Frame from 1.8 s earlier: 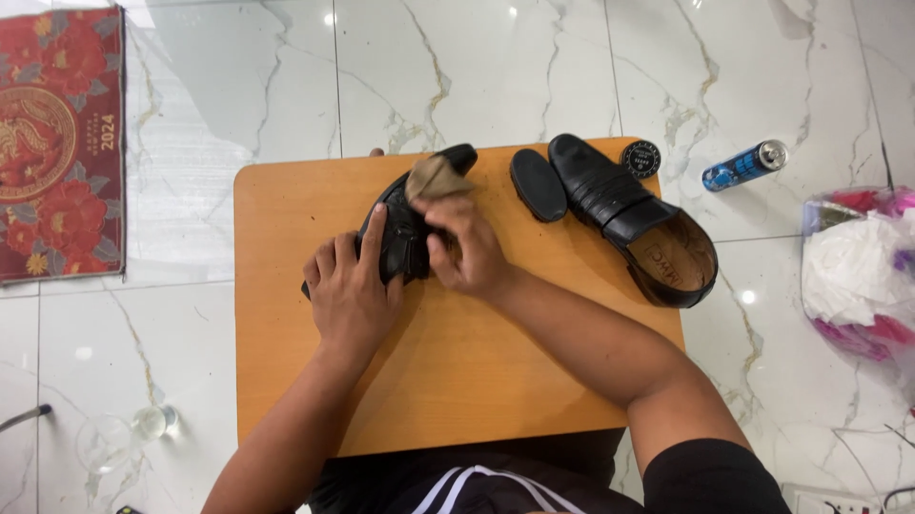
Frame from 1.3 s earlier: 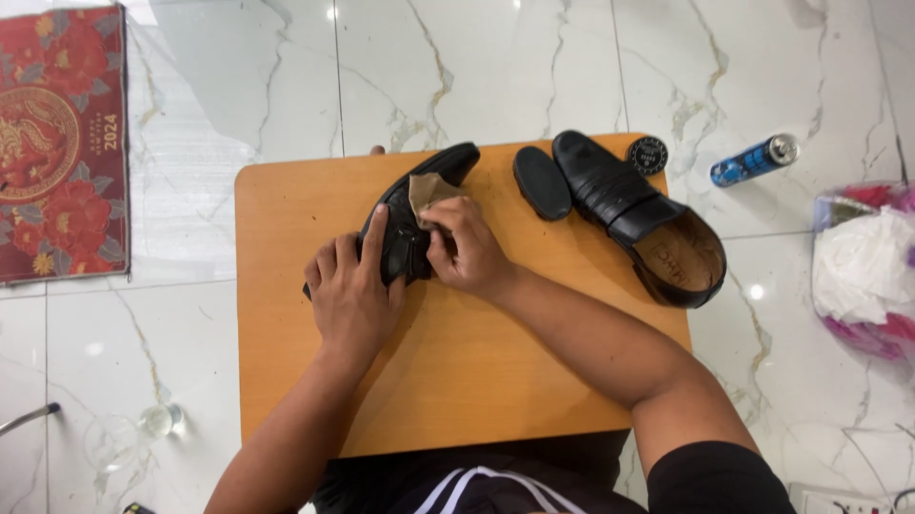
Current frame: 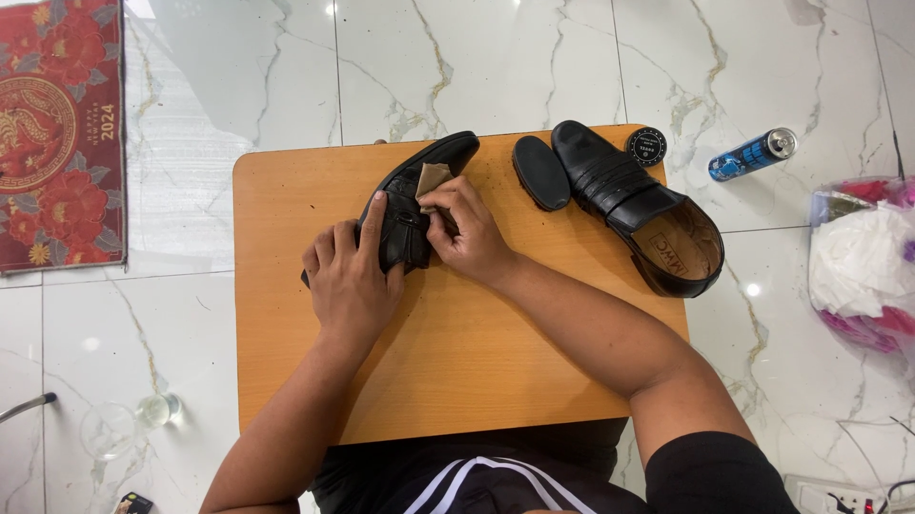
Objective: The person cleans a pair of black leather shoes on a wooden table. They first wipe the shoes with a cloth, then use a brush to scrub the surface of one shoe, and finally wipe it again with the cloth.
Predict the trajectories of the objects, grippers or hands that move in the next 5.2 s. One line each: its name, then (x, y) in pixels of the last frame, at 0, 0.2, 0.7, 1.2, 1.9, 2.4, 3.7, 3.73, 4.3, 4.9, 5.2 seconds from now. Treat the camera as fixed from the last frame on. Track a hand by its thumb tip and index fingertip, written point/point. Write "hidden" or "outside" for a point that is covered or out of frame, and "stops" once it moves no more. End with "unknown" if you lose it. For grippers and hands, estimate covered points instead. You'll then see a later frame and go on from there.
black leather loafer: (399, 214) (399, 214) (401, 213) (388, 211) (388, 221) (396, 220) (394, 217) (393, 215) (396, 209) (403, 195) (404, 193)
tan cloth: (433, 180) (433, 180) (454, 141) (433, 169) (442, 172) (459, 161) (438, 184) (429, 190) (442, 163) stops
left hand: (391, 253)/(378, 196) (392, 253)/(378, 196) (388, 249)/(377, 193) (388, 250)/(372, 191) (374, 247)/(364, 192) (360, 231)/(368, 198) (366, 214)/(367, 197) (366, 213)/(366, 196) (369, 214)/(363, 193) (377, 197)/(369, 181) (377, 193)/(366, 178)
right hand: (433, 212)/(419, 202) (433, 211)/(420, 203) (428, 198)/(420, 146) (401, 258)/(385, 193) (412, 264)/(402, 189) (429, 210)/(427, 163) (437, 218)/(435, 205) (436, 221)/(433, 206) (434, 206)/(437, 176) (438, 207)/(436, 175) (442, 206)/(430, 176)

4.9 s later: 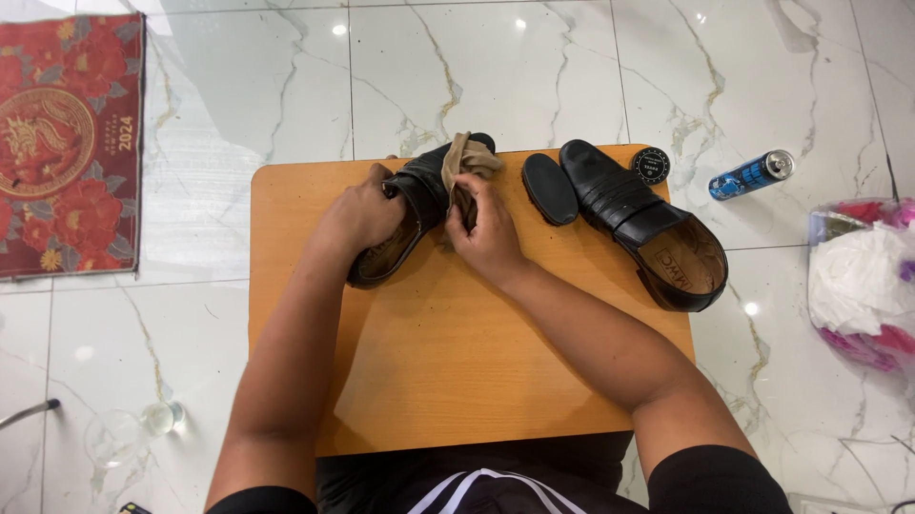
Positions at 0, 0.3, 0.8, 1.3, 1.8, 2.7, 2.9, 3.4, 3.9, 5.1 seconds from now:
black leather loafer: (420, 197) (421, 195) (421, 195) (419, 190) (417, 197) (416, 196) (415, 197) (417, 198) (408, 197) (405, 187)
tan cloth: (467, 161) (464, 163) (465, 160) (483, 154) (483, 159) (486, 160) (474, 166) (468, 164) (459, 171) (452, 187)
left hand: (396, 197)/(387, 182) (396, 193)/(385, 179) (397, 197)/(382, 183) (390, 200)/(378, 185) (386, 211)/(380, 194) (388, 213)/(379, 194) (389, 212)/(378, 195) (396, 210)/(378, 193) (390, 211)/(374, 194) (380, 207)/(372, 190)
right hand: (456, 208)/(457, 177) (462, 207)/(452, 177) (472, 200)/(462, 157) (470, 199)/(473, 136) (472, 212)/(468, 155) (487, 196)/(487, 142) (461, 243)/(456, 180) (473, 206)/(484, 143) (440, 246)/(440, 184) (393, 248)/(417, 186)

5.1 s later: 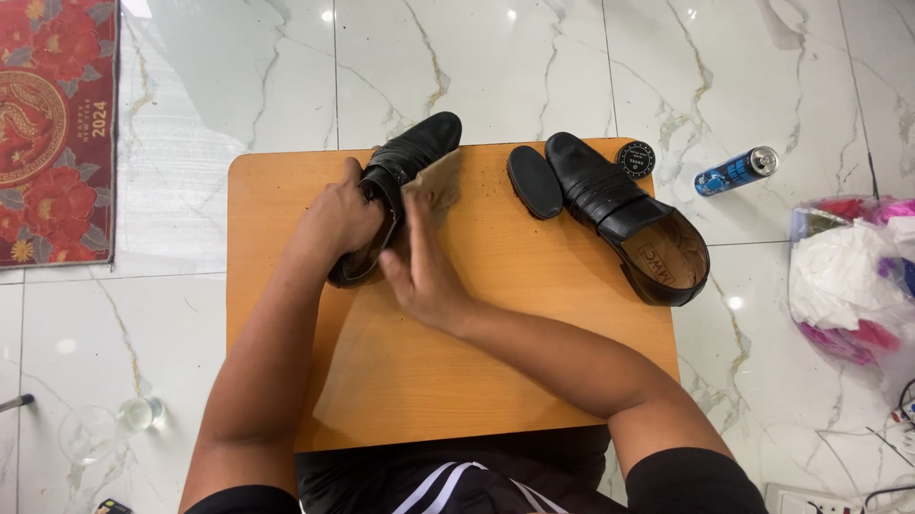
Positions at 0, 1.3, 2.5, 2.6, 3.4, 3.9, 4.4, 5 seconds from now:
black leather loafer: (390, 183) (391, 183) (321, 138) (307, 143) (364, 156) (450, 244) (374, 262) (360, 251)
tan cloth: (437, 183) (425, 203) (384, 192) (382, 191) hidden hidden (398, 221) (409, 241)
left hand: (365, 203)/(357, 186) (367, 203)/(353, 183) (348, 153)/(375, 146) (339, 150)/(371, 137) (359, 192)/(389, 165) (372, 267)/(426, 220) (326, 228)/(348, 182) (320, 217)/(358, 208)
right hand: (379, 246)/(401, 182) (369, 288)/(399, 218) (363, 295)/(373, 224) (362, 296)/(372, 227) (458, 182)/(411, 209) (466, 181)/(439, 224) (413, 245)/(393, 225) (392, 264)/(388, 265)

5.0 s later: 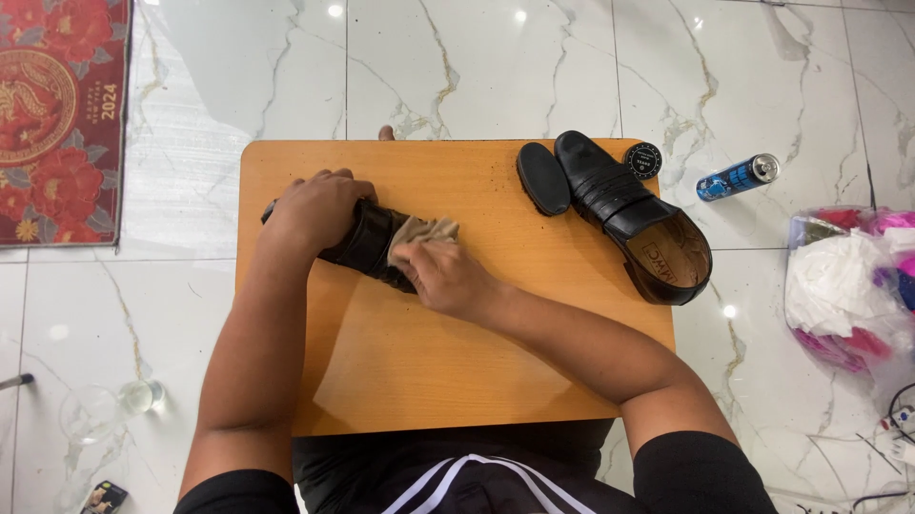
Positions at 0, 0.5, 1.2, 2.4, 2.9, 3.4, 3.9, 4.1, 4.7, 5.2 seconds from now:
black leather loafer: (372, 243) (409, 214) (402, 213) (389, 206) (389, 211) (406, 218) (411, 225) (410, 229) (411, 229) (417, 234)
tan cloth: (422, 234) (458, 189) (460, 172) (461, 159) (459, 157) (464, 176) (460, 178) (456, 181) (460, 190) (458, 190)
left hand: (334, 208)/(371, 200) (377, 221)/(380, 191) (365, 217)/(370, 193) (359, 202)/(368, 191) (361, 207)/(369, 191) (372, 214)/(378, 201) (367, 207)/(401, 183) (371, 218)/(418, 178) (381, 219)/(419, 189) (393, 224)/(422, 197)
right hand: (404, 256)/(400, 257) (444, 219)/(433, 204) (432, 213)/(423, 174) (425, 217)/(422, 166) (435, 210)/(420, 167) (436, 219)/(428, 185) (441, 213)/(425, 183) (428, 222)/(416, 184) (418, 241)/(421, 192) (419, 266)/(420, 196)

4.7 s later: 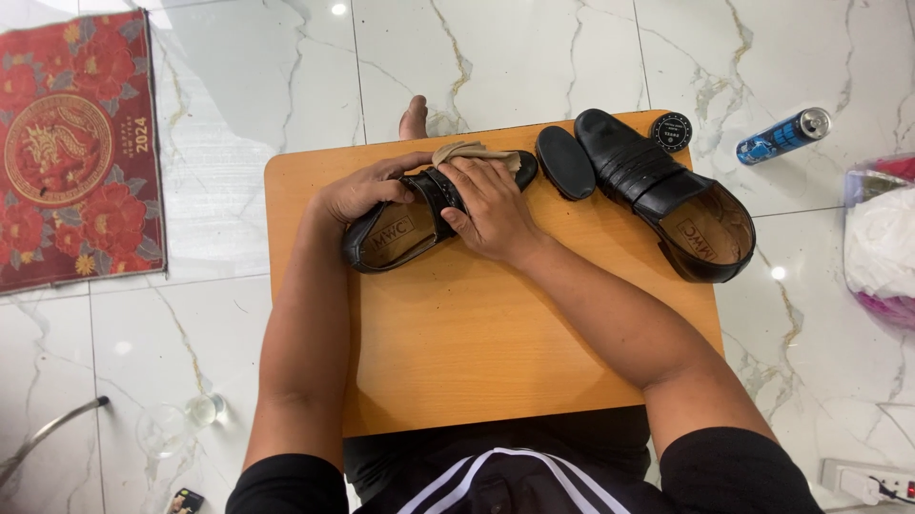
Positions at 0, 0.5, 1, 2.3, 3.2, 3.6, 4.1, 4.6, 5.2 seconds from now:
black leather loafer: (433, 204) (441, 210) (442, 205) (432, 182) (395, 104) (367, 99) (422, 121) (367, 110) (372, 97)
tan cloth: (476, 154) (475, 155) (499, 152) (528, 134) (454, 194) (443, 190) (461, 177) (440, 181) (474, 152)
left hand: (402, 197)/(437, 162) (415, 202)/(442, 171) (404, 190)/(442, 163) (382, 185)/(425, 144) (384, 142)/(361, 98) (351, 131)/(351, 95) (391, 142)/(407, 130) (369, 154)/(323, 104) (392, 160)/(397, 127)
right hand: (439, 212)/(437, 163) (442, 237)/(437, 167) (457, 224)/(456, 157) (495, 179)/(507, 135) (433, 225)/(443, 162) (428, 248)/(435, 176) (449, 233)/(460, 163) (437, 237)/(435, 175) (431, 228)/(461, 157)

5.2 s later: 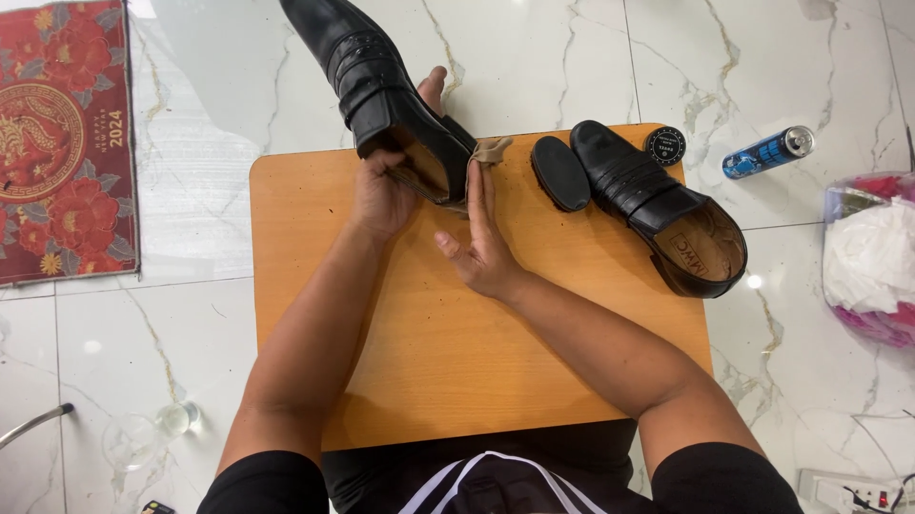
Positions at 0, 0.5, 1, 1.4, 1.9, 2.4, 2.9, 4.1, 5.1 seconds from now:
black leather loafer: (380, 97) (397, 116) (417, 141) (425, 154) (377, 117) (383, 125) (385, 120) (433, 166) (406, 181)
tan cloth: (485, 157) (483, 190) (479, 260) (470, 252) (457, 241) (447, 247) (435, 234) (399, 161) hidden
left hand: (398, 161)/(403, 129) (416, 168)/(404, 139) (405, 172)/(400, 145) (379, 214)/(378, 192) (371, 223)/(376, 204) (377, 166)/(387, 148) (381, 147)/(394, 132) (407, 229)/(392, 184) (381, 229)/(390, 197)
right hand: (438, 231)/(471, 161) (485, 196)/(497, 157) (522, 167)/(463, 167) (474, 176)/(445, 192) (489, 169)/(437, 179) (468, 177)/(429, 181) (447, 197)/(459, 193) (409, 246)/(383, 201) (451, 193)/(443, 157)

